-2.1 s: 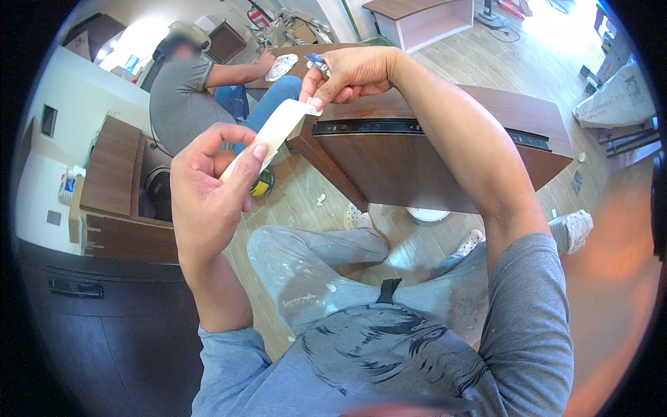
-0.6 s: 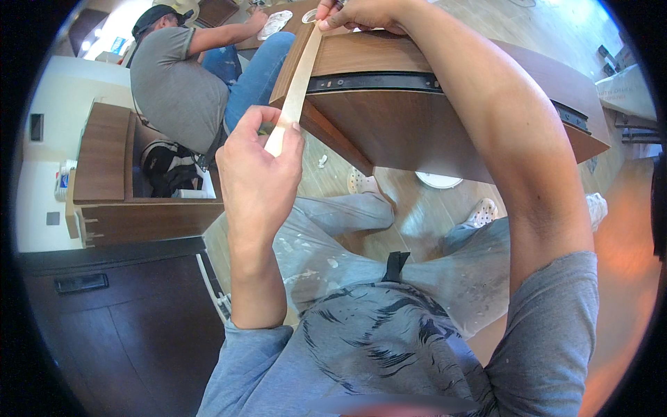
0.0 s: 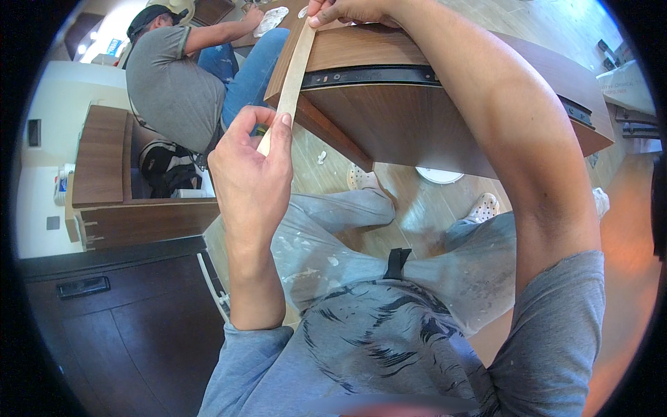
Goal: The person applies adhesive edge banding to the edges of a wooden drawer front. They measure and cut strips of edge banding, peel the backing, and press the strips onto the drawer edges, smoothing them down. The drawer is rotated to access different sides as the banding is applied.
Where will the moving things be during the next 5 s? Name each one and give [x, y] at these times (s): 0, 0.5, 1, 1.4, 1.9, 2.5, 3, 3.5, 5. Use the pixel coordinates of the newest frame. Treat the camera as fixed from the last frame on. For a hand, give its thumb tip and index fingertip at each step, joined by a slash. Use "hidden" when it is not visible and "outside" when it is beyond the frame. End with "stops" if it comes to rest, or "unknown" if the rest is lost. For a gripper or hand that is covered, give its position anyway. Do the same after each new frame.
roll of beige tape: [267, 142] [264, 142] [262, 141] [260, 143] [259, 143] [256, 141] [258, 142] [250, 136] [254, 138]
small dark cutter blade: hidden hidden hidden hidden hidden hidden outside [304, 3] hidden
left hand: [285, 114]/[276, 127] [284, 115]/[277, 128] [281, 116]/[277, 131] [279, 116]/[278, 131] [278, 116]/[277, 131] [272, 117]/[266, 132] [273, 118]/[267, 131] [265, 116]/[259, 124] [268, 122]/[260, 126]
right hand: [313, 25]/[315, 16] [311, 25]/[314, 19] [312, 26]/[314, 20] [312, 27]/[314, 19] [310, 26]/[314, 19] [315, 24]/[317, 18] [315, 30]/[317, 20] [307, 41]/[291, 23] [275, 18]/[264, 6]

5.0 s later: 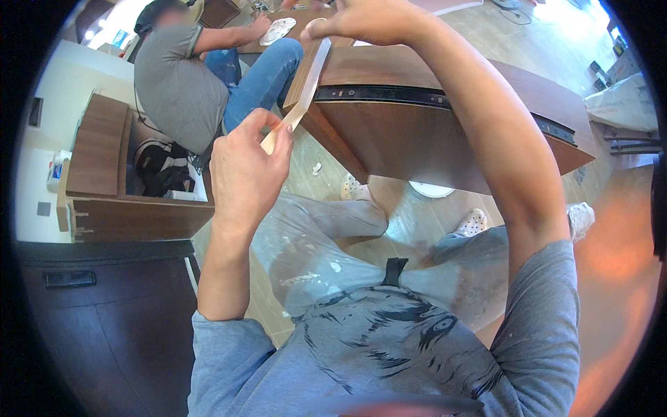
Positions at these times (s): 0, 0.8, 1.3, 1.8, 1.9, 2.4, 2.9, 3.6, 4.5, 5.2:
roll of beige tape: [270, 141] [274, 140] [277, 140] [278, 143] [277, 142] [277, 142] [259, 151] [286, 59] [293, 67] [357, 67]
small dark cutter blade: hidden [312, 93] [307, 96] [302, 96] [302, 96] [301, 101] [307, 104] hidden outside [420, 17]
wooden drawer with metal slide: [425, 118] [425, 118] [425, 118] [425, 118] [425, 118] [425, 118] [425, 118] [441, 111] [419, 105] [257, 116]
left hand: [286, 127]/[276, 131] [290, 121]/[280, 130] [295, 121]/[283, 132] [295, 122]/[284, 132] [295, 123]/[284, 132] [293, 122]/[284, 132] [267, 137]/[263, 144] [290, 51]/[287, 50] [300, 59]/[289, 52] [374, 120]/[318, 20]
right hand: [306, 31]/[295, 18] [343, 88]/[321, 79] [340, 89]/[307, 81] [342, 92]/[311, 84] [341, 91]/[310, 84] [332, 88]/[301, 79] [336, 83]/[306, 72] [302, 149]/[324, 93] outside [359, 176]/[384, 65]

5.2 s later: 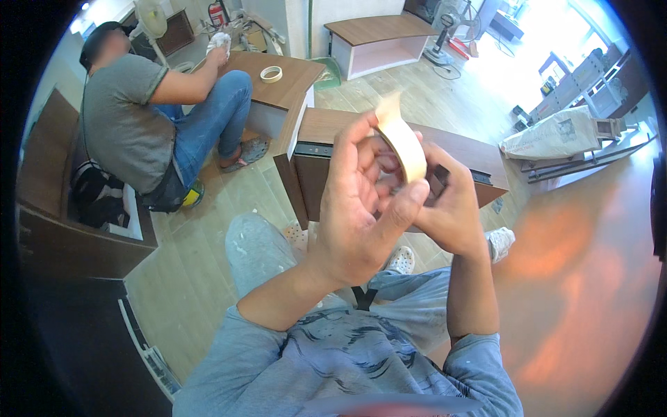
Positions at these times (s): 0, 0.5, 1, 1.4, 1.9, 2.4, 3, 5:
roll of beige tape: [401, 151] [264, 86] [291, 100] [296, 95] [298, 97] stops
small dark cutter blade: [397, 97] [394, 119] [350, 102] [350, 117] [349, 117] [341, 116] [342, 103] [346, 120]
wooden drawer with metal slide: [318, 167] [318, 167] [360, 142] [357, 138] [351, 140] stops
left hand: [415, 184]/[370, 107] [266, 75]/[249, 67] [299, 100]/[287, 93] [303, 96]/[293, 91] [305, 95]/[296, 91] stops
right hand: [378, 215]/[390, 142] [400, 124]/[382, 111] [355, 105]/[338, 104] [355, 121]/[340, 118] [355, 122]/[342, 119] [345, 119]/[334, 117] [346, 109]/[338, 105] [350, 121]/[349, 118]

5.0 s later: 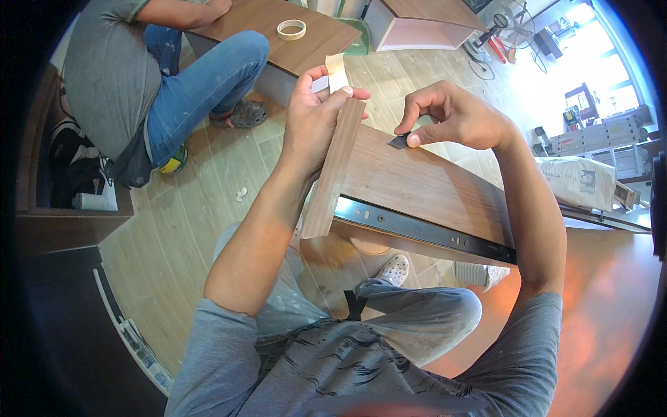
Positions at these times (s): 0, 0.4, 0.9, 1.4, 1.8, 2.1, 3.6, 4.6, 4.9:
small dark cutter blade: [400, 141] [394, 133] [400, 135] [394, 133] [392, 132] [382, 126] [397, 133] [362, 120] [361, 118]
wooden drawer with metal slide: [412, 196] [410, 191] [410, 191] [409, 190] [408, 190] [409, 190] [409, 192] [399, 191] [396, 191]
right hand: [407, 145]/[403, 137] [404, 137]/[398, 129] [406, 139]/[401, 132] [402, 137]/[396, 130] [399, 135]/[395, 129] [392, 129]/[387, 123] [403, 141]/[398, 130] [373, 128]/[371, 120] [373, 122]/[361, 114]

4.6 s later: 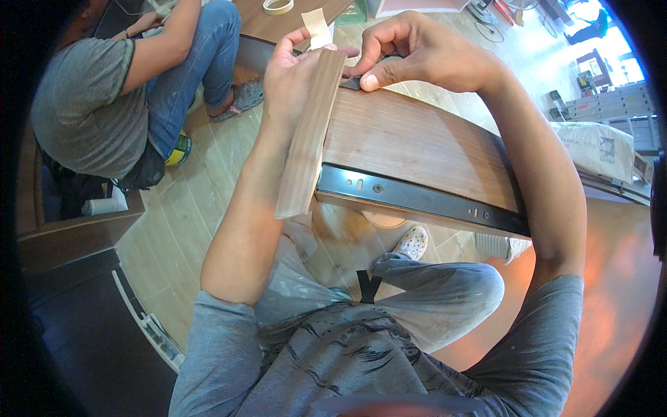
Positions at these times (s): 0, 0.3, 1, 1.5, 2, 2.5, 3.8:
roll of beige tape: [320, 41] [320, 40] hidden hidden hidden [326, 28] [330, 29]
small dark cutter blade: [352, 82] [351, 80] [386, 59] [396, 68] [406, 77] [402, 78] [386, 77]
wooden drawer with metal slide: [406, 162] [404, 161] [393, 158] [398, 156] [402, 155] stops
left hand: [329, 46]/[315, 35] [328, 46]/[313, 35] [323, 39]/[313, 34] [325, 37]/[316, 32] [332, 35]/[320, 29] [343, 39]/[325, 28] [353, 41]/[332, 27]
right hand: [365, 89]/[364, 81] [364, 82]/[351, 76] [394, 55]/[392, 55] [410, 57]/[406, 62] [409, 86]/[393, 73] [410, 85]/[401, 76] [394, 78]/[388, 74]

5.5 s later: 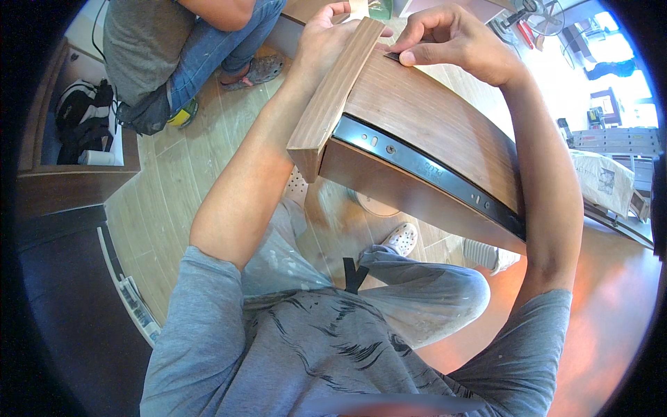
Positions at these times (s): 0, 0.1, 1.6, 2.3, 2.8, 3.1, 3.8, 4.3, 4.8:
small dark cutter blade: [394, 56] [394, 56] [409, 66] [408, 66] [404, 63] [402, 61] [392, 54] [422, 46] [593, 177]
wooden drawer with metal slide: [411, 144] [410, 144] [411, 143] [412, 144] [412, 144] [412, 143] [412, 144] [415, 149] [438, 146]
left hand: [369, 26]/[356, 14] [370, 26]/[356, 14] [374, 20]/[358, 10] [364, 21]/[355, 10] [374, 18]/[364, 10] [368, 20]/[365, 12] [370, 23]/[363, 13] [371, 24]/[366, 11] [356, 17]/outside
right hand: [407, 63]/[403, 58] [406, 60]/[399, 55] [418, 71]/[417, 63] [418, 72]/[417, 64] [413, 67]/[414, 63] [411, 66]/[412, 62] [401, 61]/[398, 55] [426, 55]/[413, 38] [579, 165]/[565, 156]

